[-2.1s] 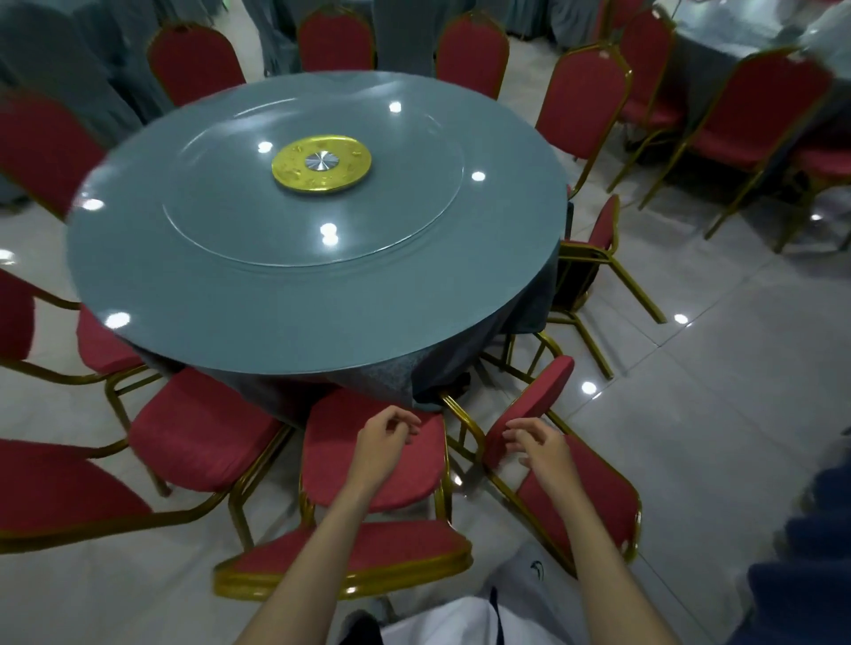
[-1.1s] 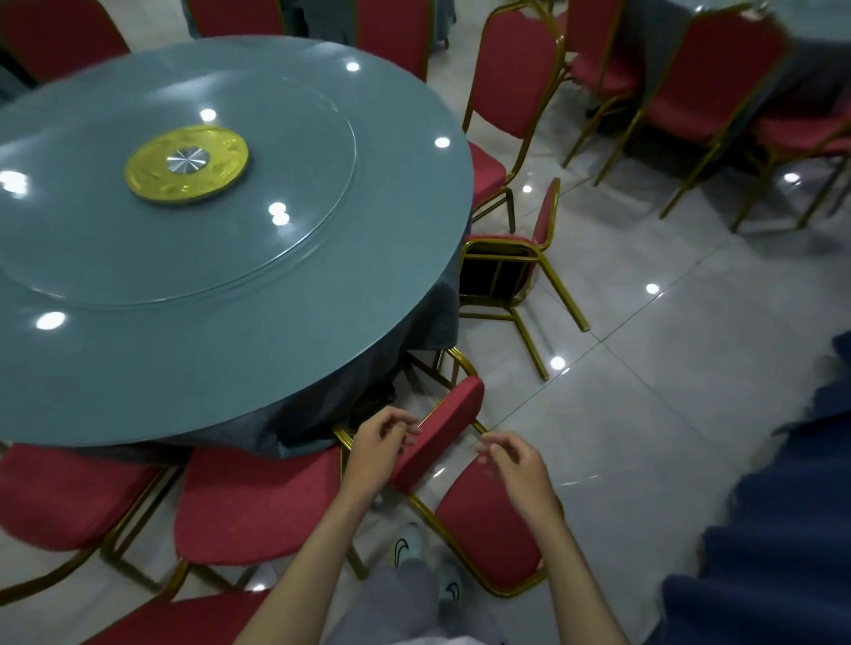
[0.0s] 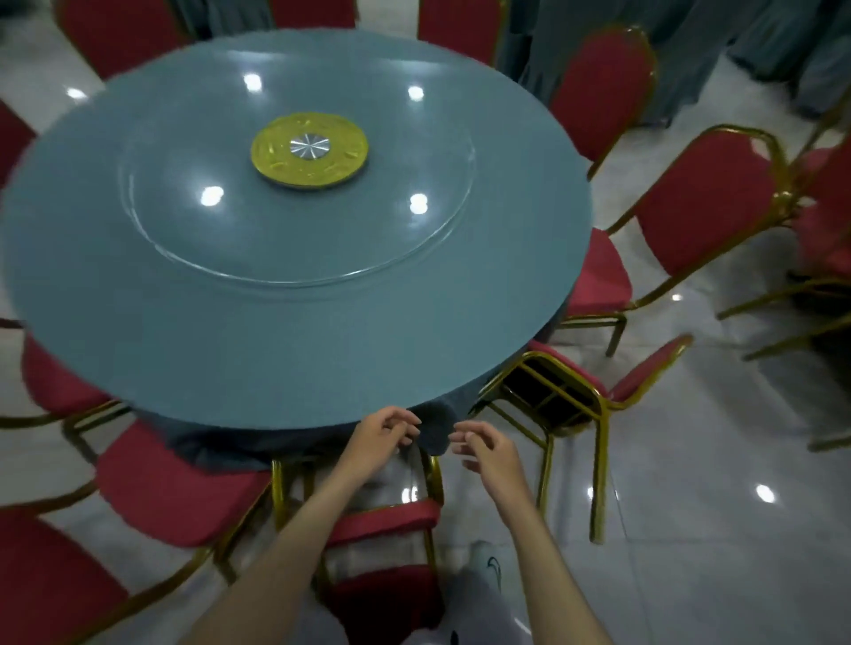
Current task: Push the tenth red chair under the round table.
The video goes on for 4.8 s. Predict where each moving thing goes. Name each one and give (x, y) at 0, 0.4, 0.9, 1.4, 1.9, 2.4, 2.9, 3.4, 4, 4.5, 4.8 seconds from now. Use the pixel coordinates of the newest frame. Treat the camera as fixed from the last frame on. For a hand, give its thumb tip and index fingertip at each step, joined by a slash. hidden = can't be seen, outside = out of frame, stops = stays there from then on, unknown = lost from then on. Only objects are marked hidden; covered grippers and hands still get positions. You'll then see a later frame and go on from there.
red chair with gold frame: (382, 532) (382, 532) (382, 532) (382, 532) (382, 532) (382, 532) (382, 532) (382, 532) (359, 538) (356, 526) (357, 533)
left hand: (402, 424)/(416, 425) (411, 457)/(427, 452) outside outside outside outside outside outside outside outside outside
right hand: (469, 435)/(456, 429) (515, 439)/(499, 438) (466, 578)/(447, 577) outside outside outside outside outside outside/(420, 637) outside outside

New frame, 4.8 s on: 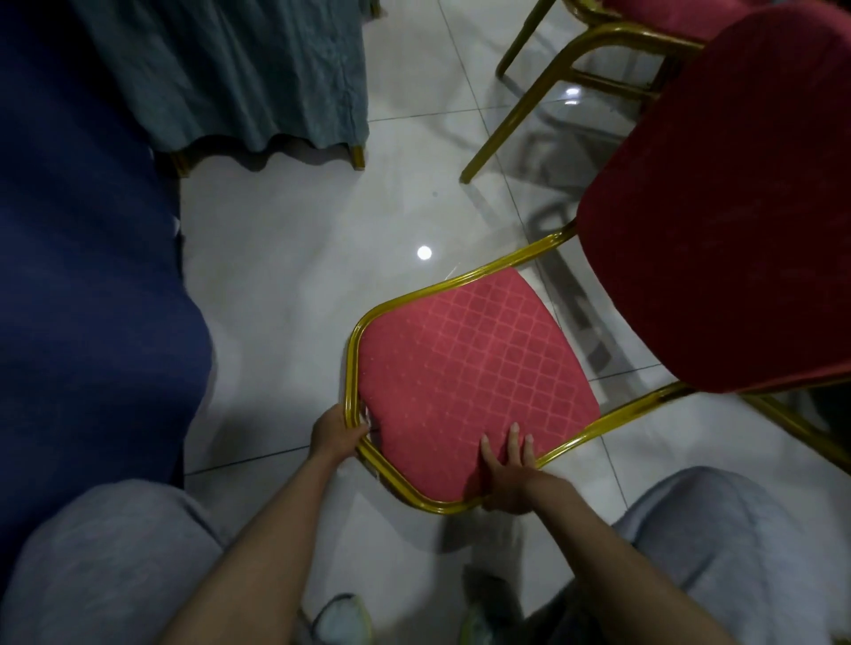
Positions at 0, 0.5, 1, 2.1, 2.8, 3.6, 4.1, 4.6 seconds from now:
red chair with gold frame: (645, 253) (739, 208) outside outside outside outside outside (849, 218)
left hand: (363, 431)/(359, 429) (237, 427)/(211, 367) outside unknown
right hand: (481, 505)/(485, 436) (504, 524)/(490, 419) unknown

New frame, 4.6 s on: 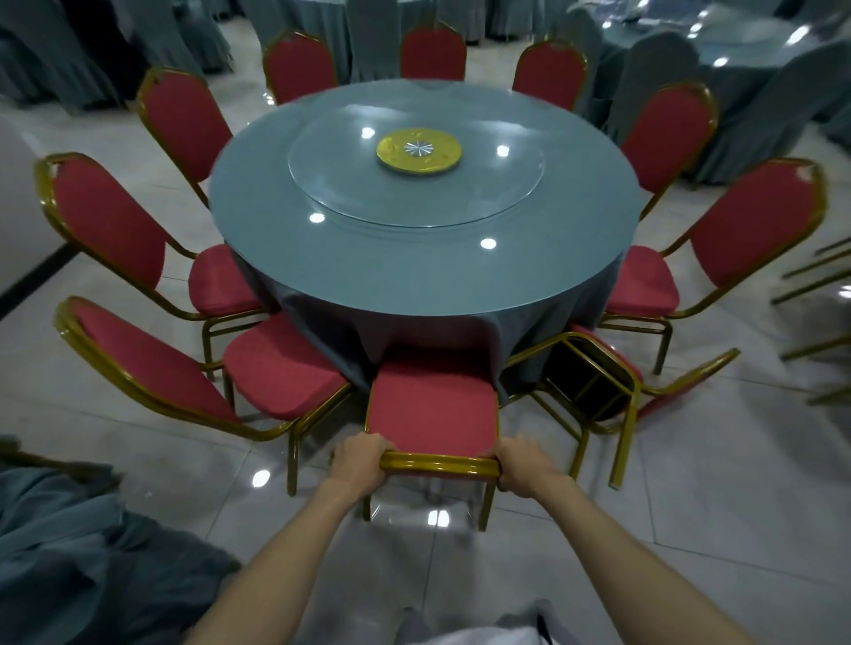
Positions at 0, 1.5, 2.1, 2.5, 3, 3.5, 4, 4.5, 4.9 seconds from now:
red chair with gold frame: (432, 423) (424, 427) (423, 438) stops
left hand: (386, 463)/(400, 460) (478, 493)/(490, 475) (711, 471)/(730, 468) (780, 420)/(798, 418) (802, 318)/(814, 316) (823, 287)/(831, 285) outside (819, 255)/(831, 251) (793, 278)/(799, 274)
right hand: (503, 478)/(490, 480) (576, 486)/(564, 474) (819, 486)/(808, 472) outside outside outside outside (850, 259)/(846, 255) (829, 261)/(822, 261)

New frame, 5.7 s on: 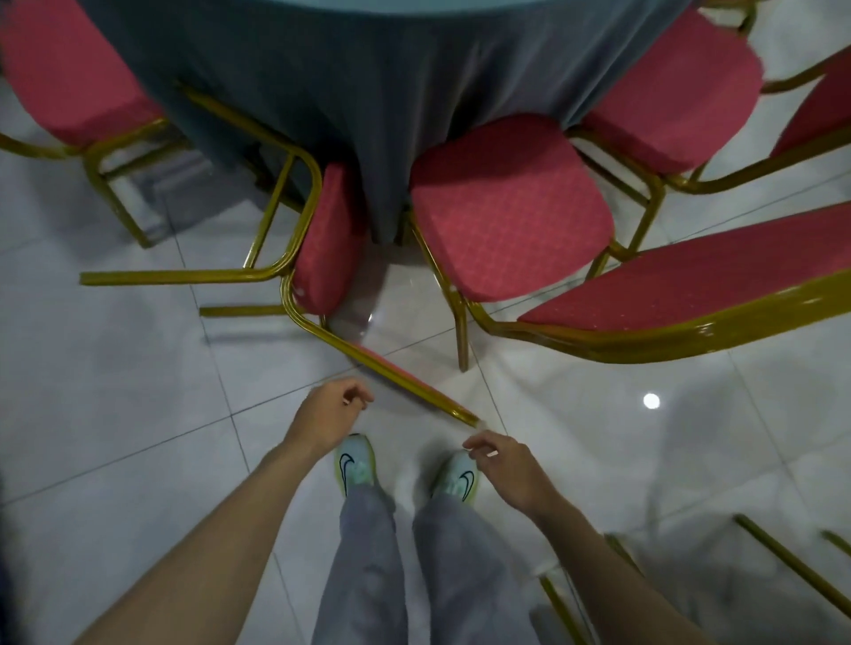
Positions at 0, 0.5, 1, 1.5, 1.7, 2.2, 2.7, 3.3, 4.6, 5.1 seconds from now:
red chair with gold frame: (323, 253) (326, 247) (324, 245) (313, 249) (310, 249) (308, 261) (300, 260) (296, 273) (182, 260) (144, 253)
left hand: (356, 402)/(372, 404) (383, 397)/(390, 401) (372, 403)/(380, 407) (392, 410)/(399, 390) (394, 437)/(416, 408) (388, 436)/(423, 427) (357, 424)/(394, 418) (299, 455)/(313, 424) outside outside
right hand: (478, 453)/(463, 448) (458, 430)/(464, 403) (455, 411)/(459, 408) (443, 432)/(452, 421) (437, 439)/(443, 429) (435, 474)/(444, 446) (470, 497)/(483, 498) (465, 510)/(489, 506) outside outside

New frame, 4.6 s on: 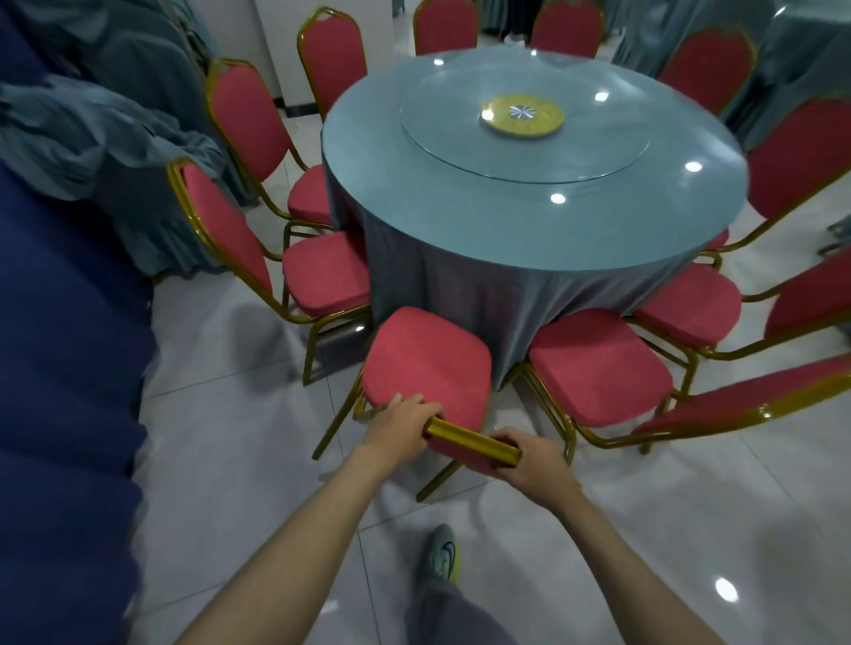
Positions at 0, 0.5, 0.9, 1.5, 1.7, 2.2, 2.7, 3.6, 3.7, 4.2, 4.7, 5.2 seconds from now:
red chair with gold frame: (428, 383) (404, 384) (392, 385) (394, 389) (395, 388) (402, 379) (416, 370) (432, 351) (431, 348) (431, 352) (431, 355) (429, 345)
left hand: (426, 431)/(437, 422) (322, 403)/(362, 404) (255, 388)/(295, 390) (267, 397)/(277, 400) (263, 389)/(283, 392) (276, 371)/(288, 383) (303, 351)/(317, 359) (336, 314)/(359, 317) (337, 312)/(358, 317) (329, 319)/(349, 327) (331, 321)/(344, 332) (335, 333)/(353, 319)
right hand: (485, 467)/(484, 446) (443, 454)/(434, 431) (386, 444)/(381, 422) (377, 451)/(377, 438) (371, 448)/(376, 434) (378, 421)/(372, 409) (396, 398)/(384, 382) (422, 355)/(410, 347) (421, 352)/(410, 354) (416, 360)/(409, 362) (418, 372)/(414, 368) (405, 394)/(404, 377)

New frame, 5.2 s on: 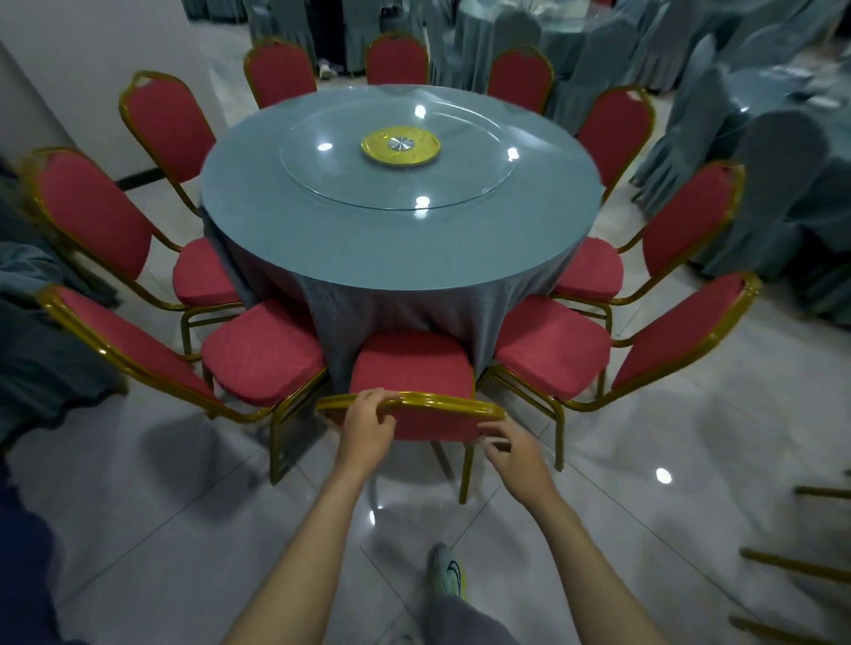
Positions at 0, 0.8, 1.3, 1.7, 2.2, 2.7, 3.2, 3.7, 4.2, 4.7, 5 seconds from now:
left hand: (387, 418)/(398, 395) (627, 411)/(645, 404) (700, 350)/(723, 342) (701, 284)/(716, 276) (672, 268)/(680, 260) (697, 285)/(698, 279) (743, 318)/(744, 300) (710, 322)/(713, 308) (706, 317)/(711, 302) (737, 302)/(718, 302) (728, 277)/(718, 301)
right hand: (488, 446)/(477, 431) (707, 438)/(697, 429) (778, 377)/(769, 370) (754, 308)/(745, 303) (726, 269)/(716, 267) (727, 274)/(725, 281) (763, 284)/(747, 283) (738, 295)/(723, 292) (730, 297)/(713, 289) (739, 298)/(719, 285) (734, 275)/(735, 276)

